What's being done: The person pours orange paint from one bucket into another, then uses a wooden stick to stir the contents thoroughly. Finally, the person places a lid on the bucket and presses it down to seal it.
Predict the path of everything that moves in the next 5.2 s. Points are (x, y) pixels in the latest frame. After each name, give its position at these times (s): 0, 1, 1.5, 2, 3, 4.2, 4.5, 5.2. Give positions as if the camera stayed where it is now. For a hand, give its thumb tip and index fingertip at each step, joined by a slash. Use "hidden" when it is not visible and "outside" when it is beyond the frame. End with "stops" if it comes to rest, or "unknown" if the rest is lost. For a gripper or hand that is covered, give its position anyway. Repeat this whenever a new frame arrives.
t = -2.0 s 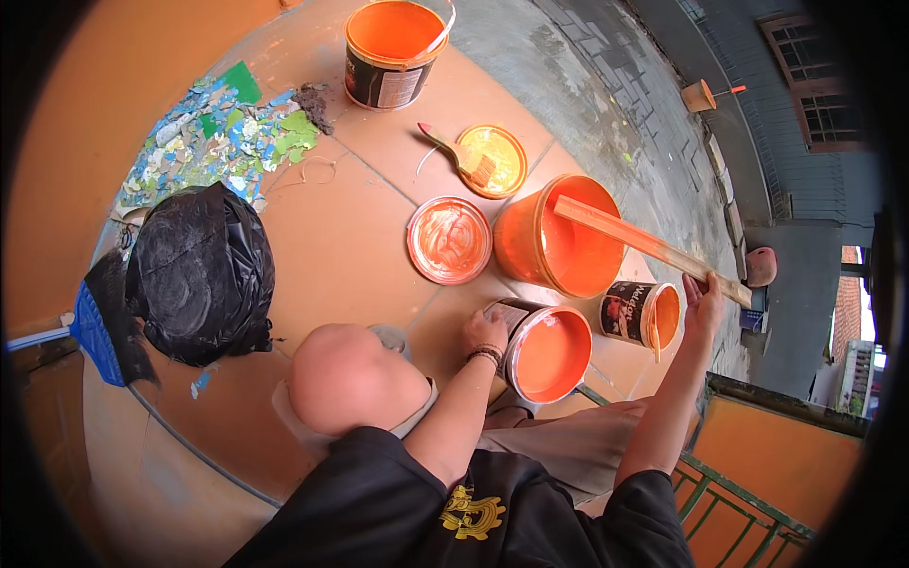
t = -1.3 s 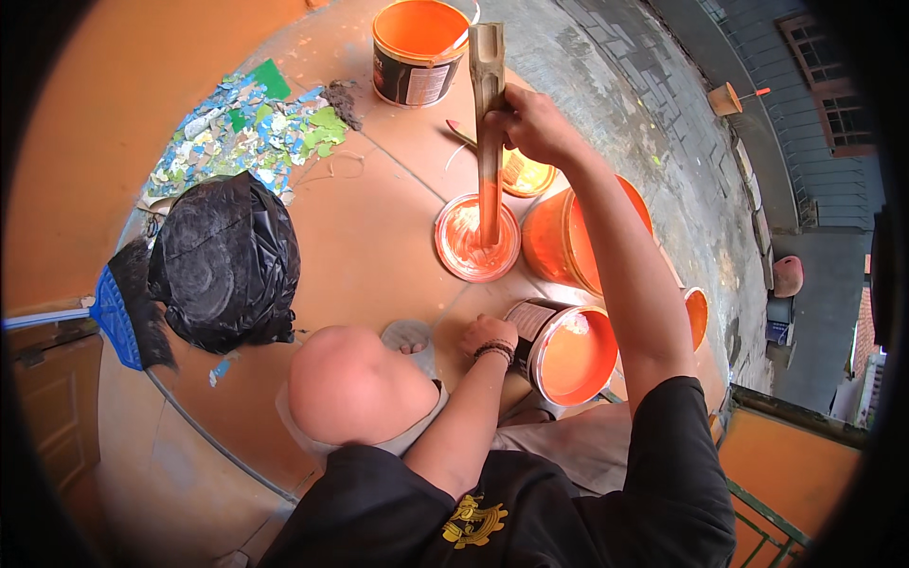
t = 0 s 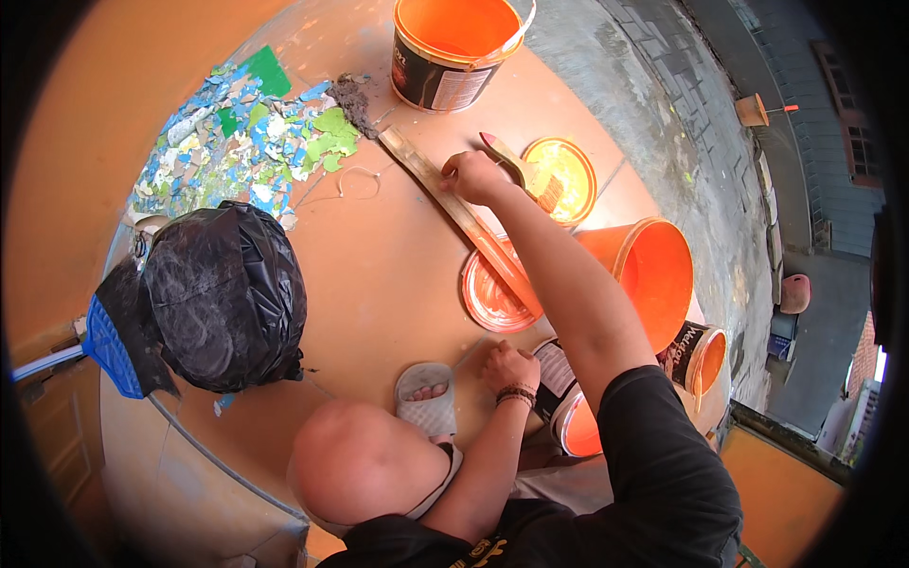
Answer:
black paint bucket with white rim, full of orange paint: (571, 405) (586, 401) (615, 425) (702, 432) (729, 355) (735, 343) (738, 339) (725, 352)
left hand: (519, 350)/(506, 349) (532, 348)/(528, 349) (557, 400)/(557, 375) (631, 411)/(625, 383) (653, 358)/(633, 349) (657, 361)/(662, 353) (661, 355)/(664, 352) (654, 357)/(638, 359)
right hand: (444, 190)/(448, 176) (601, 372)/(591, 363) (631, 397)/(620, 383) unknown

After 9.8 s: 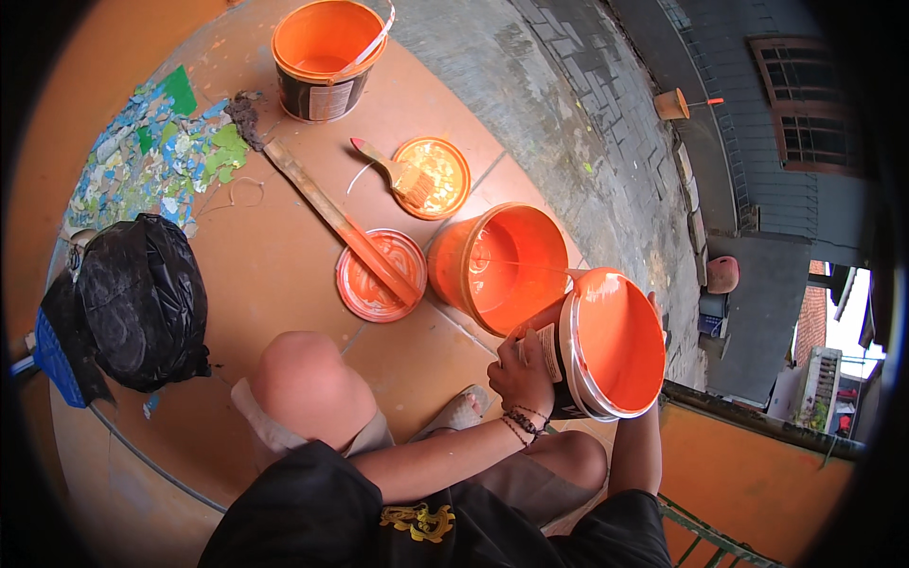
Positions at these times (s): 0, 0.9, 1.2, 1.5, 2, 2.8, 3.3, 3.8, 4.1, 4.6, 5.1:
black paint bucket with white rim, full of orange paint: (596, 346) (594, 354) (592, 362) stops
left hand: (527, 350)/(515, 338) (538, 341)/(516, 332) (553, 355)/(547, 327) (625, 385)/(565, 324) (622, 414)/(565, 318) (583, 397)/(549, 325) (580, 395)/(548, 328) stops

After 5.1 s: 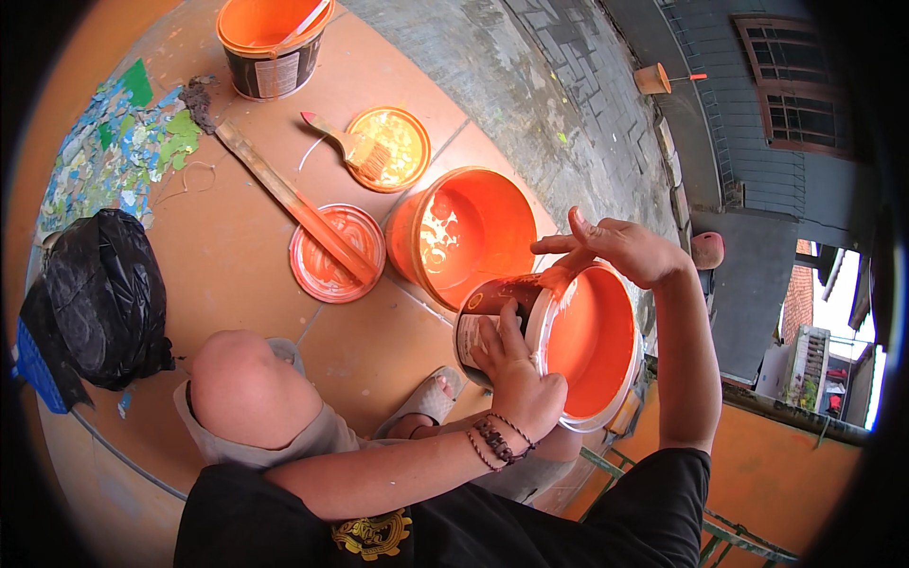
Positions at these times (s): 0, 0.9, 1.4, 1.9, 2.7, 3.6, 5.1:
right hand: (571, 211)/(562, 277) (651, 326)/(601, 301) (671, 327)/(630, 313) (650, 351)/(625, 328) (666, 277)/(628, 277) (631, 272)/(590, 282) (617, 307)/(586, 271)

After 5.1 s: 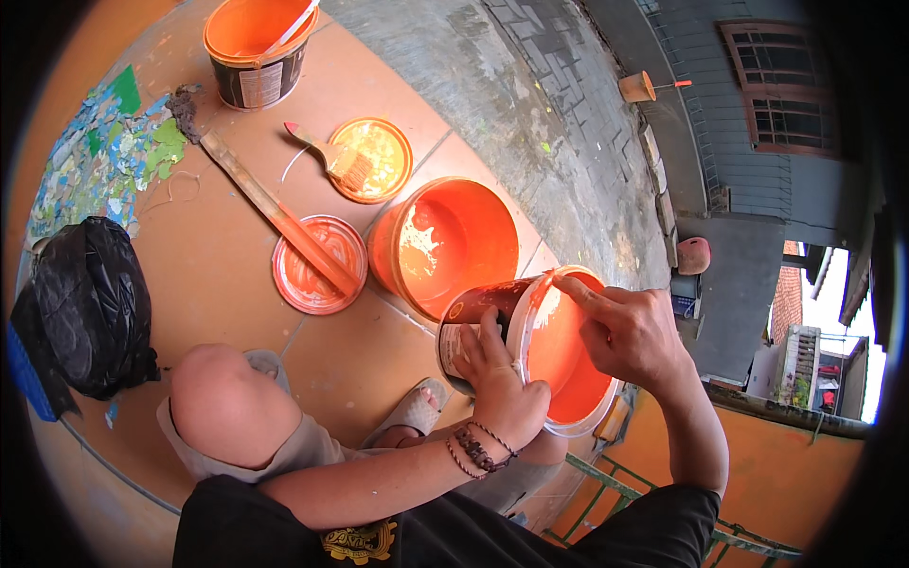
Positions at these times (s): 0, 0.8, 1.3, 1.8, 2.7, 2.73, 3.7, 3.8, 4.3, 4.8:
black paint bucket with white rim, full of orange paint: hidden (534, 347) (536, 347) (532, 348) (531, 348) (532, 348) (549, 347) (549, 347) (553, 347) (559, 350)
right hand: (597, 313)/(564, 278) (592, 300)/(562, 272) (605, 290)/(576, 253) (601, 241)/(565, 258) (562, 240)/(531, 255) (569, 237)/(535, 255) (653, 346)/(604, 324) (651, 349)/(604, 331) (646, 368)/(608, 346) (635, 310)/(609, 313)

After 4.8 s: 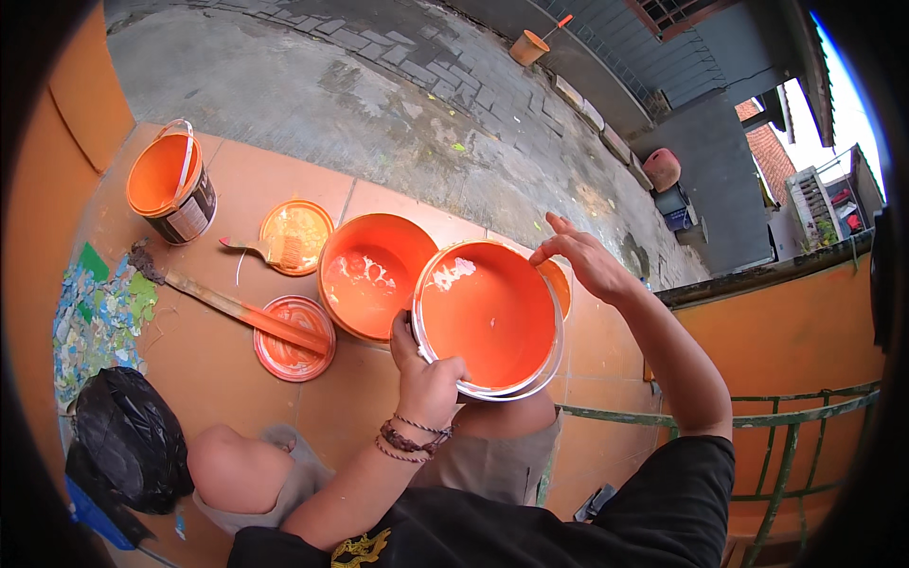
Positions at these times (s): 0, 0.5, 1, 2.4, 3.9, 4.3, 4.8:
black paint bucket with white rim, full of orange paint: (484, 318) (479, 317) (470, 323) (207, 411) (204, 387) stops
left hand: (460, 365)/(426, 308) (452, 354)/(414, 310) (389, 351)/(385, 296) (138, 438)/(169, 390) (111, 434)/(113, 385) (94, 352)/(231, 250) (257, 399)/(353, 331)
right hand: (552, 247)/(536, 262) (554, 259)/(517, 238) (569, 262)/(521, 230) (232, 367)/(241, 311) (313, 291)/(277, 306) (314, 245)/(279, 272) (436, 275)/(398, 256)

